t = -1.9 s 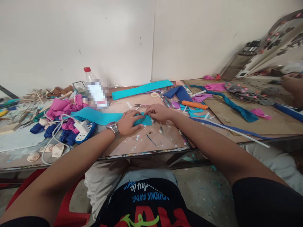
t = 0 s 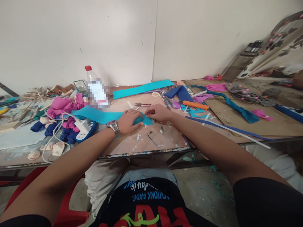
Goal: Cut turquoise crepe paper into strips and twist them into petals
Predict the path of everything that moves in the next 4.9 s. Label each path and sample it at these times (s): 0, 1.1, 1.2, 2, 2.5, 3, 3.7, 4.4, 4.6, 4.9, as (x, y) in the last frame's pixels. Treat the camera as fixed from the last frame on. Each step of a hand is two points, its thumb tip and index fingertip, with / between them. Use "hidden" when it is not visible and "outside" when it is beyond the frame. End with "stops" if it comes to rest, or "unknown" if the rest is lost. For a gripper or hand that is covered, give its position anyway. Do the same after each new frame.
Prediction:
right hand: (147, 117)/(145, 116) (148, 117)/(144, 116) (148, 117)/(144, 116) (148, 117)/(144, 117) (151, 117)/(147, 120) (155, 117)/(152, 121) (155, 115)/(151, 120) (155, 115)/(150, 119) (155, 116)/(153, 121) (155, 118)/(149, 119)

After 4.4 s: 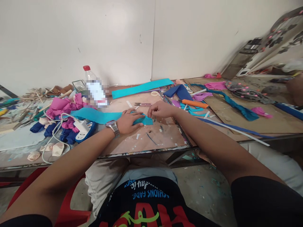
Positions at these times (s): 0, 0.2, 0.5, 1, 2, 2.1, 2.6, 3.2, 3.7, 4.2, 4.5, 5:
left hand: (143, 125)/(145, 117) (143, 125)/(145, 117) (143, 124)/(145, 117) (142, 125)/(145, 117) (141, 118)/(144, 114) (141, 117)/(142, 116) (138, 112)/(138, 111) (139, 111)/(137, 113) stops
right hand: (155, 114)/(150, 118) (155, 116)/(152, 120) (155, 117)/(149, 118) (153, 119)/(148, 119) (152, 117)/(146, 120) (151, 116)/(146, 119) (144, 117)/(142, 113) (144, 115)/(141, 111) (142, 113)/(139, 109) stops

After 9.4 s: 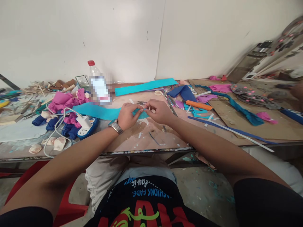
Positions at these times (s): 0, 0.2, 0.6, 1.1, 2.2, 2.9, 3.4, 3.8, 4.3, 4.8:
left hand: (144, 109)/(143, 110) (144, 109)/(143, 109) (142, 109)/(142, 109) (143, 110)/(143, 109) (144, 110)/(143, 111) (144, 110)/(144, 111) (141, 110)/(142, 111) (139, 110)/(142, 111) (133, 107)/(139, 107) (143, 109)/(142, 111)

